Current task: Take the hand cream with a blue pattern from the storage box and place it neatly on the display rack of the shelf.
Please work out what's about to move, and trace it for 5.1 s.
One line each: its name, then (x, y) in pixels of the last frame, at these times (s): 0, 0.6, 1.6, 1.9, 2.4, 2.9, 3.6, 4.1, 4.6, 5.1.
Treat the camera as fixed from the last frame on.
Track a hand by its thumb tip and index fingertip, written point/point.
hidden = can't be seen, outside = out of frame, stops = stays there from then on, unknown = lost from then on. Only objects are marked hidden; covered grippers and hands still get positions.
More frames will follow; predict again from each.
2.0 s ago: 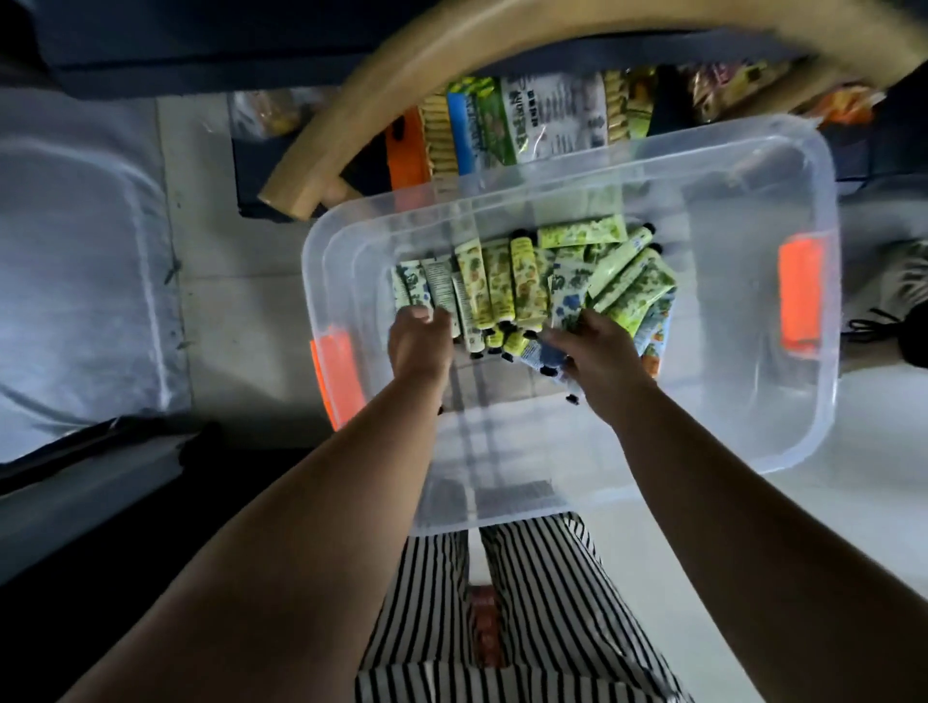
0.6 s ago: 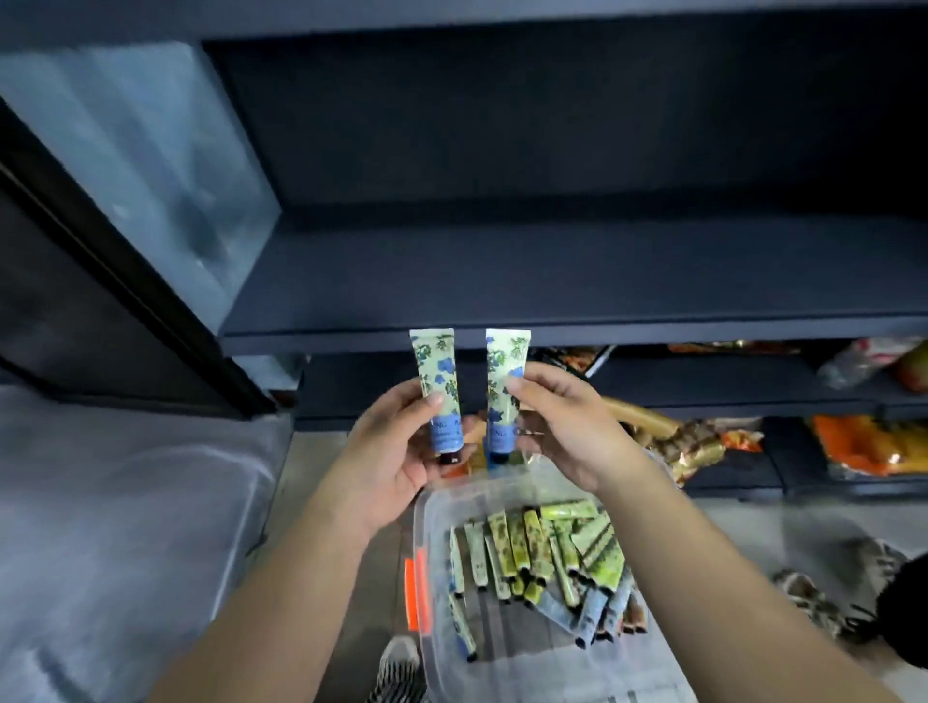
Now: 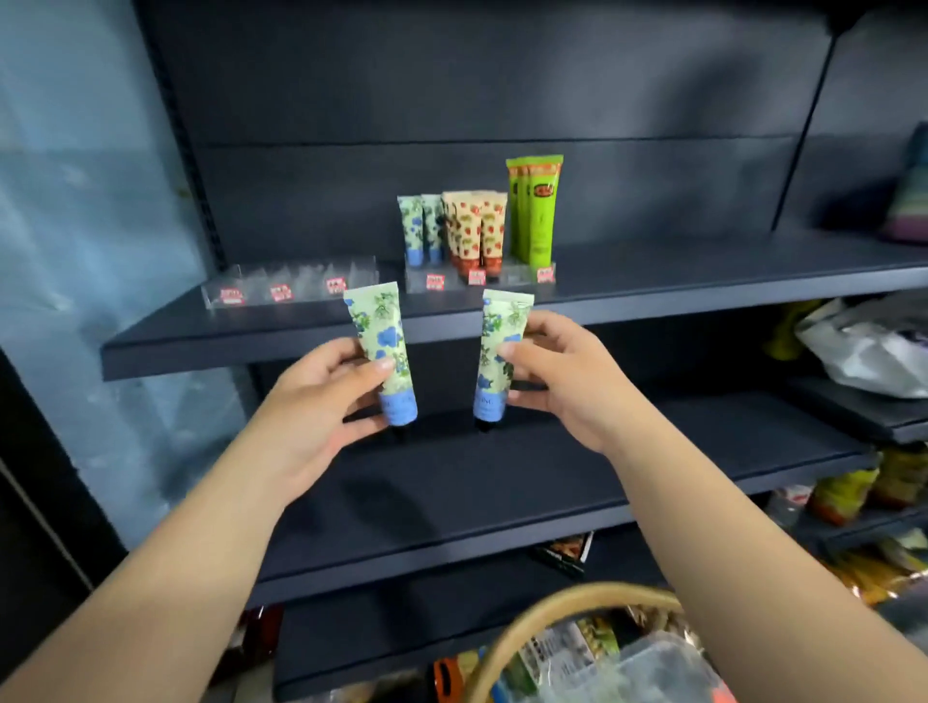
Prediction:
blue-patterned hand cream tube: (384, 355) (370, 224) (407, 222) (412, 231) (415, 237) (418, 238) (406, 220) stops
blue-patterned hand cream tube: (497, 357) (486, 216) (418, 203) (424, 212) (432, 230) stops
left hand: (387, 358)/(393, 344) (381, 218)/(369, 191) (407, 214)/(396, 199) (412, 224)/(400, 209) (416, 232)/(406, 215) (420, 221)/(413, 204) (402, 162)/(402, 152) (426, 218)/(413, 216) (529, 292)/(506, 297) (627, 423)/(604, 425)
right hand: (495, 344)/(494, 328) (486, 195)/(481, 175) (418, 190)/(414, 176) (420, 194)/(420, 180) (426, 206)/(426, 194) (425, 202)/(429, 197) (426, 167)/(431, 161) (481, 212)/(497, 192) (597, 325)/(616, 308) (685, 444)/(695, 425)

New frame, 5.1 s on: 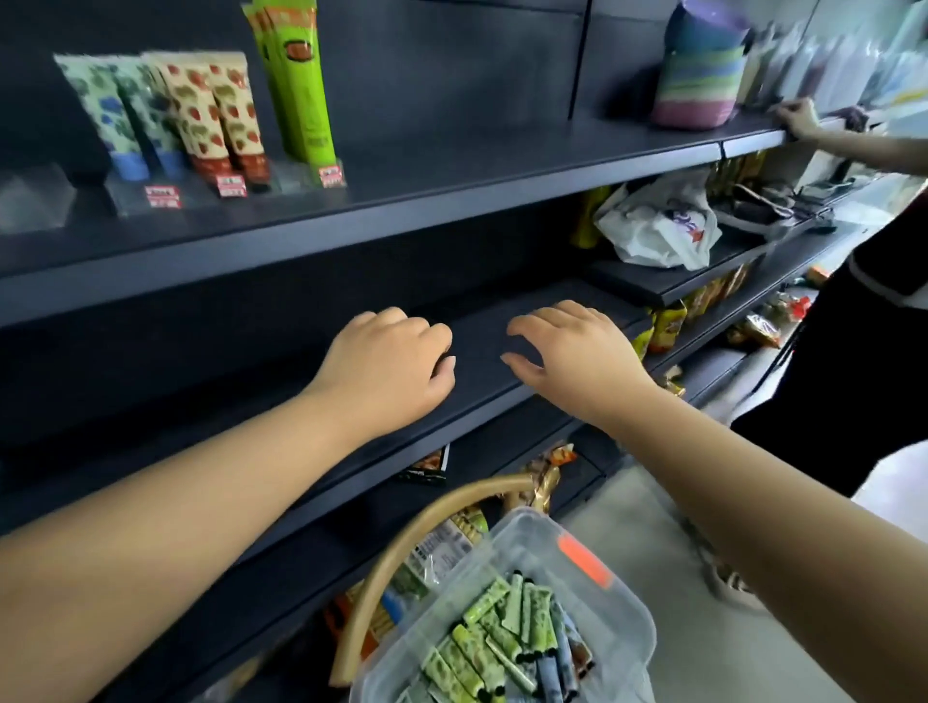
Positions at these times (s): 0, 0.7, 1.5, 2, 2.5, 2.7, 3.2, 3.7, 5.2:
blue-patterned hand cream tube: hidden outside outside outside (486, 625) (497, 627) (492, 603) (448, 463) (196, 112)
blue-patterned hand cream tube: hidden outside outside outside outside outside (444, 664) (349, 512) (105, 125)
left hand: (448, 353)/(426, 359) (405, 663)/(395, 683) outside outside outside outside (444, 646)/(446, 649) (357, 498)/(355, 479) (117, 116)/(101, 96)
right hand: (508, 361)/(516, 338) (462, 577)/(454, 561) outside outside (488, 625)/(490, 636) (501, 628)/(499, 636) (489, 605)/(490, 603) (420, 463)/(413, 460) (216, 127)/(217, 103)

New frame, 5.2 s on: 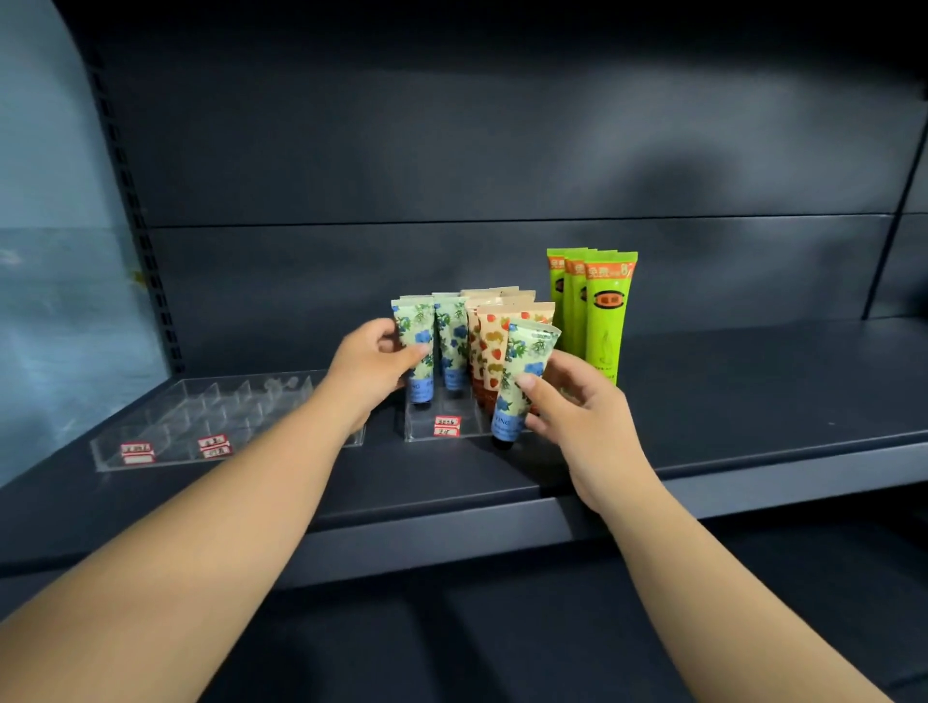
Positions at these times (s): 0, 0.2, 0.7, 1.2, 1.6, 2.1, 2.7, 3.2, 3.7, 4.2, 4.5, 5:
blue-patterned hand cream tube: (521, 381) (515, 377) (465, 279) (451, 338) (452, 354) stops
left hand: (429, 346)/(423, 331) (434, 353)/(422, 336) (431, 349)/(416, 340) (428, 354)/(417, 340) (429, 354)/(416, 338) (424, 359)/(417, 337) (423, 344)/(403, 321) (433, 382)/(425, 363) outside outside outside outside
right hand: (518, 374)/(520, 346) (506, 369)/(510, 347) (456, 277)/(467, 252) (435, 330)/(441, 294) (439, 339)/(445, 304) (446, 326)/(446, 301) (444, 300)/(443, 281) (497, 361)/(499, 345) outside outside outside outside

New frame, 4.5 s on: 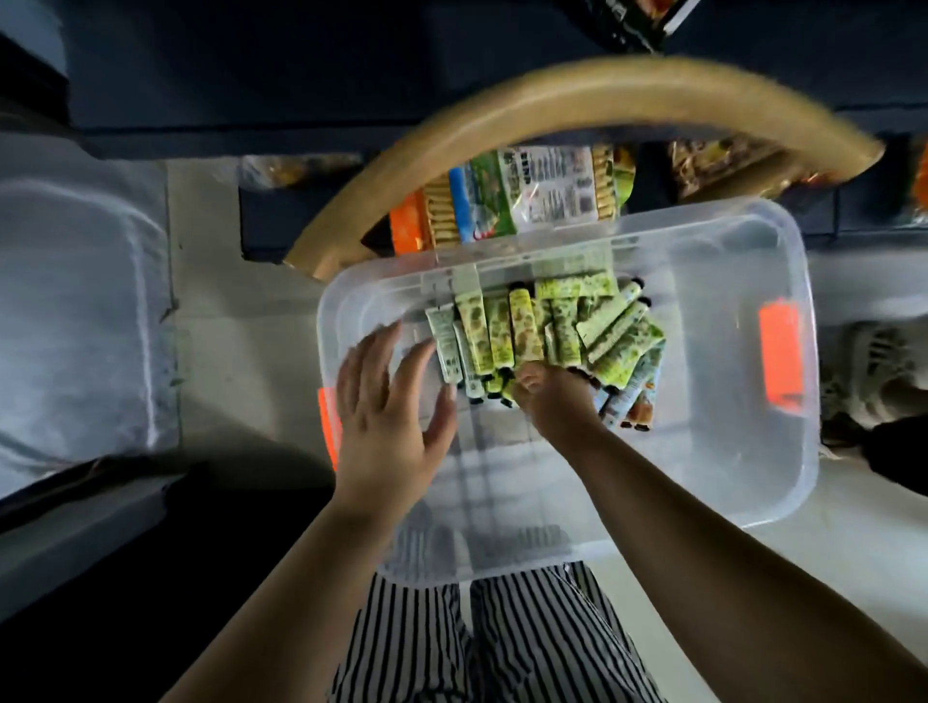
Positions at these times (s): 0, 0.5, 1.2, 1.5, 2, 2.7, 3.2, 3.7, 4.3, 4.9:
blue-patterned hand cream tube: (445, 344) (445, 344) (445, 344) (420, 349) (486, 374) (575, 371) (591, 380) hidden hidden hidden
blue-patterned hand cream tube: (468, 362) (468, 362) (468, 362) (468, 362) (468, 362) (467, 359) (444, 365) (512, 193) hidden hidden
left hand: (440, 375)/(420, 338) (419, 402)/(427, 381) (423, 402)/(431, 390) (426, 407)/(431, 400) (429, 413)/(437, 395) (466, 353)/(466, 356) (436, 366)/(451, 363) (503, 103)/(584, 156) unknown
right hand: (512, 378)/(514, 369) (513, 414)/(514, 402) (428, 362)/(450, 339) (427, 351)/(430, 342) (493, 375)/(476, 373) (570, 371)/(568, 371) (573, 352)/(564, 359) unknown

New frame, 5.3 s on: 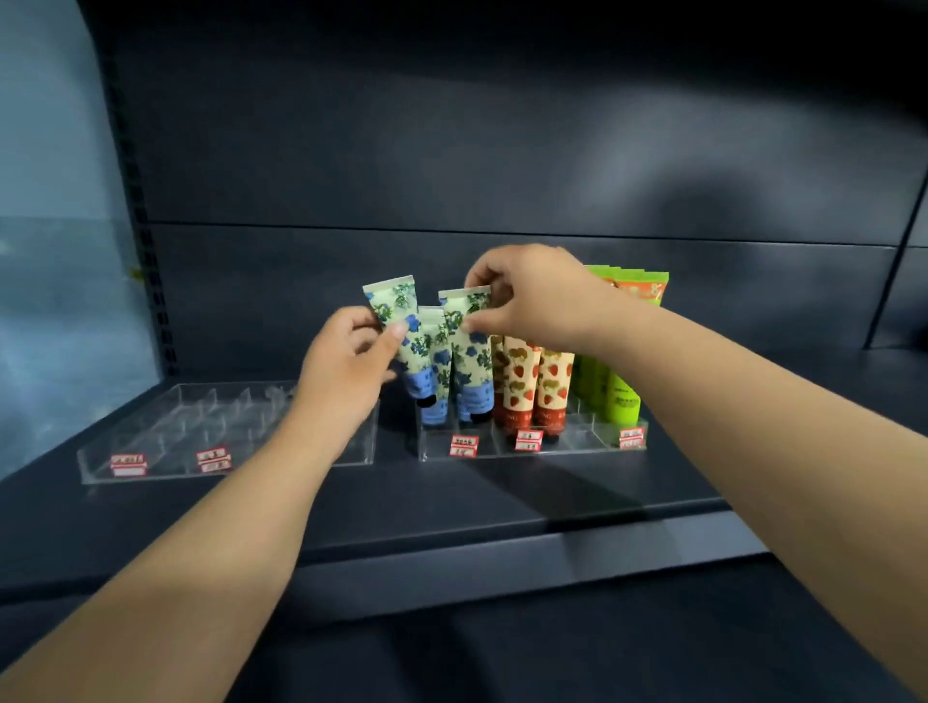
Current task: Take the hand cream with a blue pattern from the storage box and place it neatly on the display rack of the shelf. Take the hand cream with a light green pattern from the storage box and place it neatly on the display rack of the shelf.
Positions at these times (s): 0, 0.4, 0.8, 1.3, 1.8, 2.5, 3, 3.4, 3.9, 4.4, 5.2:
blue-patterned hand cream tube: (470, 352) (473, 379) (477, 380) stops
blue-patterned hand cream tube: (405, 339) (430, 353) (434, 373) (441, 383) stops
left hand: (403, 312)/(394, 314) (433, 331)/(418, 329) (439, 352)/(423, 345) (439, 363)/(434, 345) (428, 362)/(431, 343) (434, 368)/(438, 346) (409, 337)/(396, 302) (617, 663)/(572, 592) outside outside outside
right hand: (455, 321)/(459, 296) (454, 345)/(456, 318) (466, 329)/(472, 314) (467, 332)/(471, 322) (467, 336)/(477, 333) (475, 331)/(477, 332) (533, 286)/(531, 264) (692, 610)/(677, 565) outside outside outside

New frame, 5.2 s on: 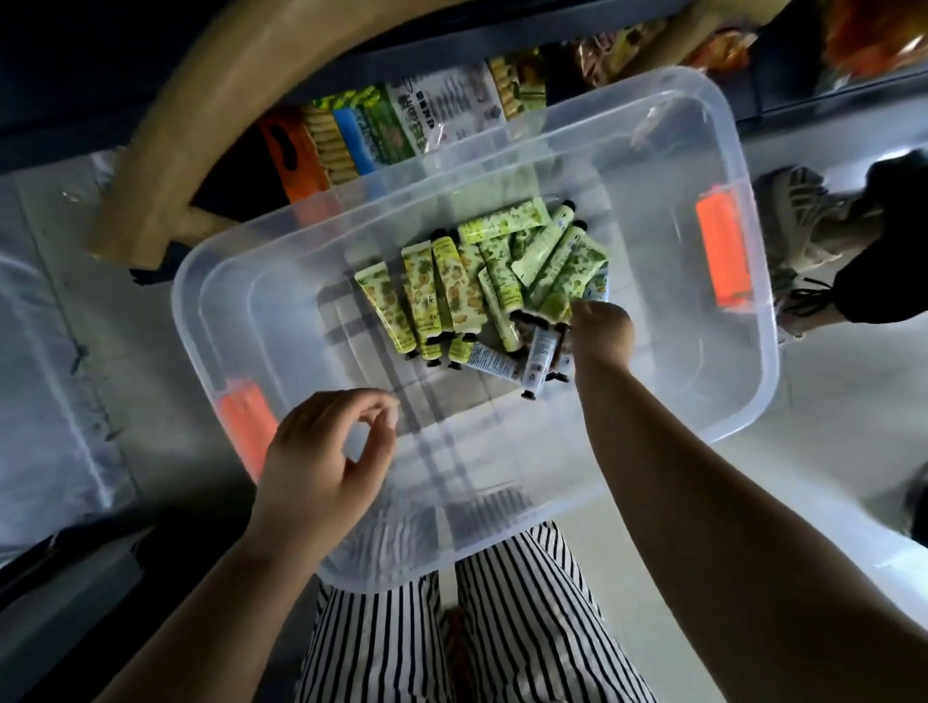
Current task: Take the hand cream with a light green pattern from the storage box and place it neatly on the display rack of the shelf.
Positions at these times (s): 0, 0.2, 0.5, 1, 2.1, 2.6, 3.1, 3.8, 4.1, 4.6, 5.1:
light green hand cream tube: (574, 280) (576, 277) (571, 277) (609, 311) (577, 290) (556, 301) (667, 61) hidden hidden hidden hidden
light green hand cream tube: (557, 264) (557, 264) (557, 264) (566, 257) (468, 299) (442, 324) hidden hidden hidden hidden hidden
left hand: (388, 408)/(390, 402) (435, 351)/(437, 353) (499, 309)/(494, 310) (556, 281)/(542, 273) (462, 213)/(474, 246) (446, 247)/(470, 274) unknown
right hand: (574, 300)/(573, 326) (566, 283)/(571, 312) (558, 279)/(575, 305) (594, 315)/(595, 317) (565, 299)/(564, 299) (534, 323)/(533, 313) unknown

